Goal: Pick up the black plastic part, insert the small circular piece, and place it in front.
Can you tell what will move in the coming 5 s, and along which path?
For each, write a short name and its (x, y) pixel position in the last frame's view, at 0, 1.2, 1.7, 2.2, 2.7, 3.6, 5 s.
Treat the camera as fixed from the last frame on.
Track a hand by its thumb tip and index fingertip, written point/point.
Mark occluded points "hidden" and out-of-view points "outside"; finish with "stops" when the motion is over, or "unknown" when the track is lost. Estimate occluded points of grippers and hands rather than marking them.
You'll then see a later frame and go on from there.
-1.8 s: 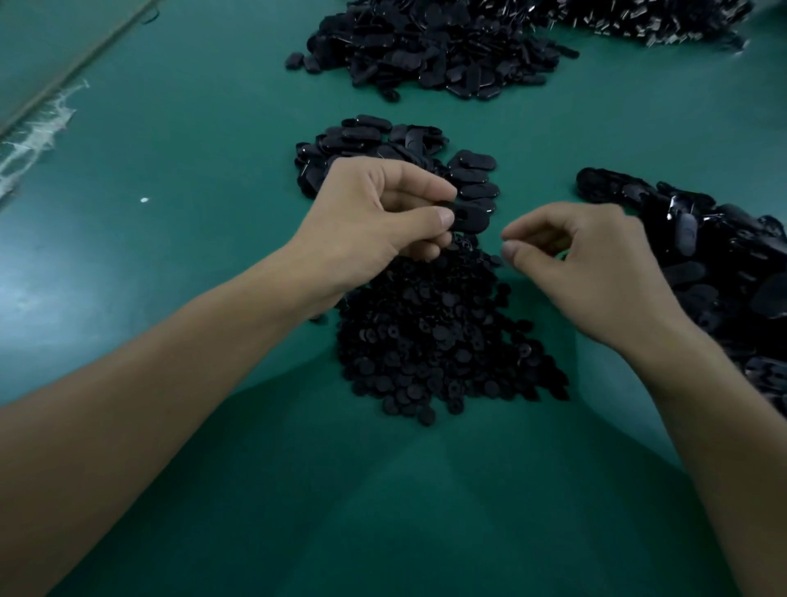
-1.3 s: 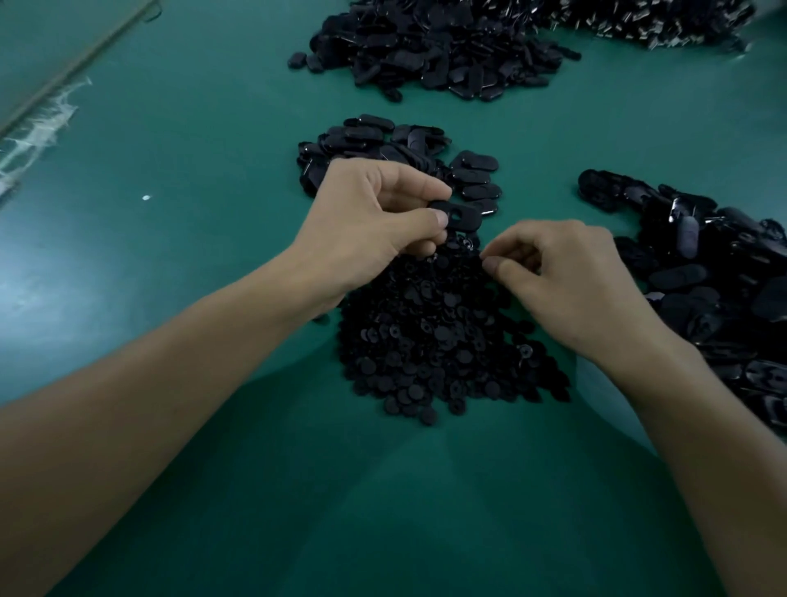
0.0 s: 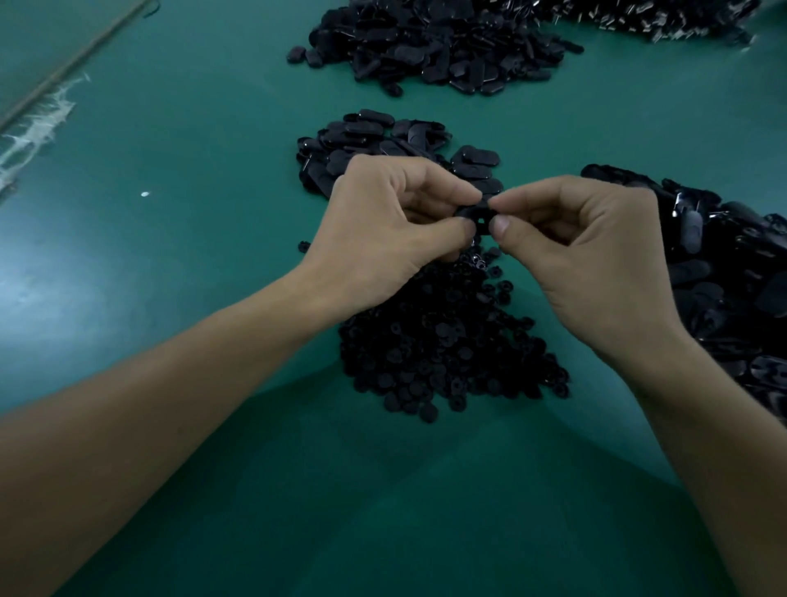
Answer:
black oval plastic part: (477, 217) (463, 228) (465, 222) (468, 225) (465, 224) (359, 153) hidden
left hand: (467, 232)/(472, 205) (466, 236)/(474, 216) (472, 237)/(472, 211) (469, 237)/(476, 212) (473, 236)/(476, 220) (361, 181)/(332, 129) (352, 171)/(332, 124)
right hand: (489, 218)/(490, 200) (487, 238)/(511, 236) (481, 228)/(481, 215) (474, 238)/(478, 222) (475, 237)/(478, 224) (552, 242)/(544, 223) (551, 218)/(577, 180)

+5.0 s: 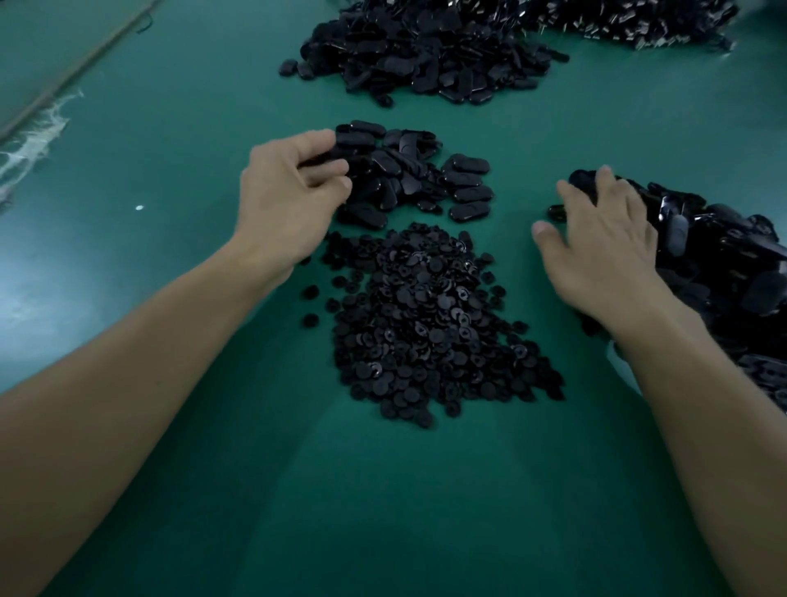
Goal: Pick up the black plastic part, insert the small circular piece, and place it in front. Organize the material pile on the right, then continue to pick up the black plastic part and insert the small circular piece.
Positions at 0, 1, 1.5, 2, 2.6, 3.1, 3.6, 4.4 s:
black oval plastic part: hidden (497, 211) (471, 225) (357, 163) hidden hidden hidden hidden
black oval plastic part: hidden hidden hidden hidden (543, 218) (497, 212) (467, 220) hidden
left hand: (345, 181)/(324, 136) (447, 212)/(448, 200) (456, 228)/(457, 222) (344, 183)/(347, 158) (364, 179)/(371, 173) (450, 204)/(448, 187) (448, 222)/(445, 214) (366, 176)/(366, 159)
right hand: (541, 224)/(565, 186) (496, 218)/(501, 180) (488, 209)/(479, 206) (548, 215)/(563, 178) (545, 218)/(520, 199) (514, 216)/(509, 185) (475, 231)/(472, 190) (497, 228)/(481, 207)

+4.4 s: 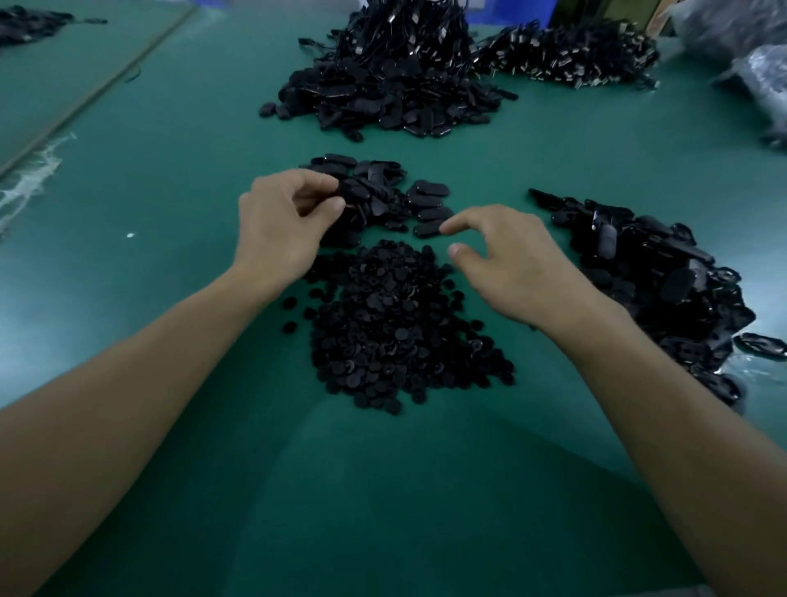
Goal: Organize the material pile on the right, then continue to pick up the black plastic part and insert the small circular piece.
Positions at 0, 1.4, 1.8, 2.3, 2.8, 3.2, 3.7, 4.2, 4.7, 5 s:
pile of black oval plastic shells: (652, 277) (597, 284) (577, 287) (562, 273) (554, 269) (535, 261) stops
black oval plastic part: hidden hidden hidden hidden hidden hidden (472, 221) (504, 212) hidden hidden
left hand: (338, 201)/(338, 186) (343, 215)/(350, 212) (344, 216)/(349, 214) (342, 214)/(346, 212) (342, 212)/(347, 208) (344, 212)/(350, 209) (347, 206)/(354, 200) (361, 202)/(370, 200) (347, 205)/(356, 204) (346, 205)/(355, 204)
right hand: (453, 241)/(440, 224) (521, 228)/(548, 186) (498, 269)/(516, 218) (561, 187)/(535, 168) (512, 265)/(515, 244) (455, 239)/(467, 243) (484, 220)/(466, 213) (521, 208)/(496, 193) (480, 233)/(481, 232) (508, 208)/(501, 222)

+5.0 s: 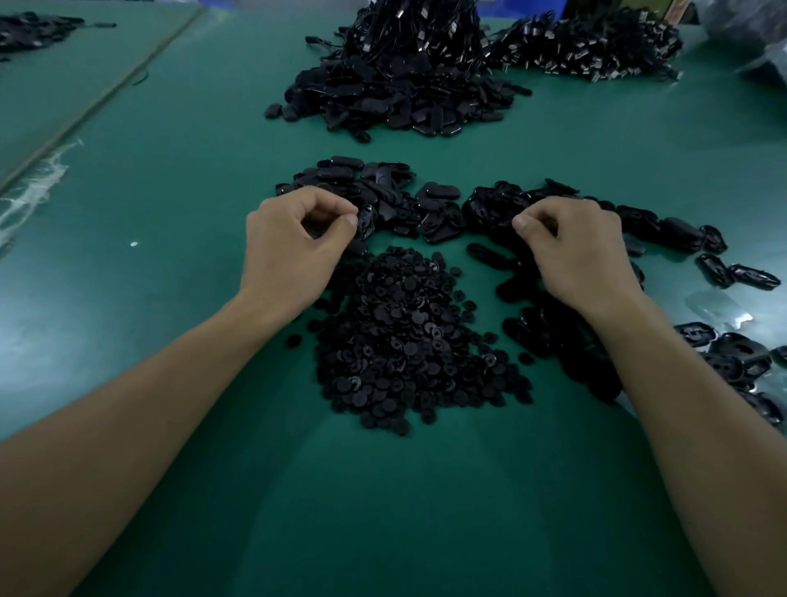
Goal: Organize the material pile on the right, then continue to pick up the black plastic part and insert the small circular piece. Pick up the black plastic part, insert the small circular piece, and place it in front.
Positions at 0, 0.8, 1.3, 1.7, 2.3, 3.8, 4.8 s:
pile of black oval plastic shells: (550, 289) (561, 285) (565, 284) (560, 285) (560, 285) (567, 294) (536, 257)
black oval plastic part: hidden hidden (571, 222) (563, 218) (542, 225) hidden hidden
right hand: (523, 212)/(515, 227) (534, 245)/(579, 208) (541, 239)/(542, 198) (529, 231)/(539, 216) (548, 224)/(541, 212) (572, 389)/(529, 258) (591, 285)/(620, 265)

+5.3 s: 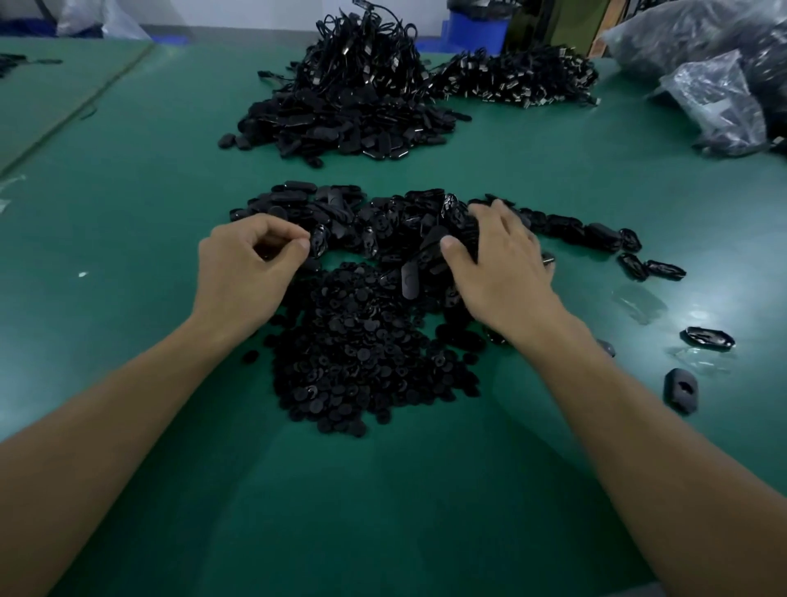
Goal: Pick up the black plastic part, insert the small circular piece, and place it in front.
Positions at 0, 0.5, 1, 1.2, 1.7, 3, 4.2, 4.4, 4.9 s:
pile of black oval plastic shells: (449, 259) (459, 262) (445, 259) (403, 217) stops
black oval plastic part: hidden hidden hidden hidden hidden (382, 251) (342, 240) (345, 241) (371, 251)
left hand: (307, 235)/(312, 236) (307, 236)/(312, 237) (307, 237)/(313, 239) (308, 237)/(314, 238) (304, 235)/(312, 236) (366, 259)/(375, 235) (330, 245)/(328, 229) (333, 245)/(330, 231) (363, 261)/(360, 240)
right hand: (448, 231)/(472, 201) (515, 312)/(559, 284) (530, 222)/(515, 201) (513, 232)/(501, 233) (483, 250)/(487, 238) (403, 243)/(403, 246) (404, 264)/(398, 267) (413, 275)/(406, 262) (400, 260)/(403, 235)

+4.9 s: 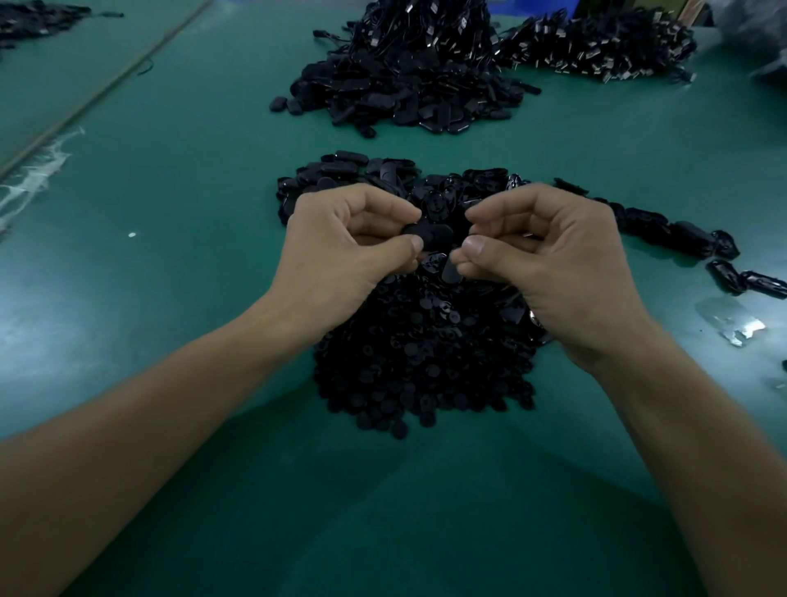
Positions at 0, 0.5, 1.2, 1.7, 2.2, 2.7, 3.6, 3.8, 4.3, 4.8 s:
black oval plastic part: (428, 235) (432, 237) (441, 233) (435, 241) (429, 241) (414, 237) (426, 248) (427, 250) (420, 254) (301, 178)
left hand: (417, 246)/(417, 222) (422, 245)/(419, 222) (435, 247)/(430, 218) (439, 255)/(437, 226) (426, 251)/(435, 228) (429, 246)/(426, 222) (433, 258)/(422, 223) (430, 263)/(426, 233) (428, 264)/(424, 230) (292, 186)/(294, 165)
right hand: (461, 248)/(469, 220) (454, 246)/(461, 224) (452, 243)/(466, 219) (446, 248)/(446, 236) (435, 251)/(440, 230) (437, 246)/(428, 222) (435, 261)/(443, 253) (433, 261)/(445, 255) (433, 263)/(436, 256) (596, 262)/(579, 245)

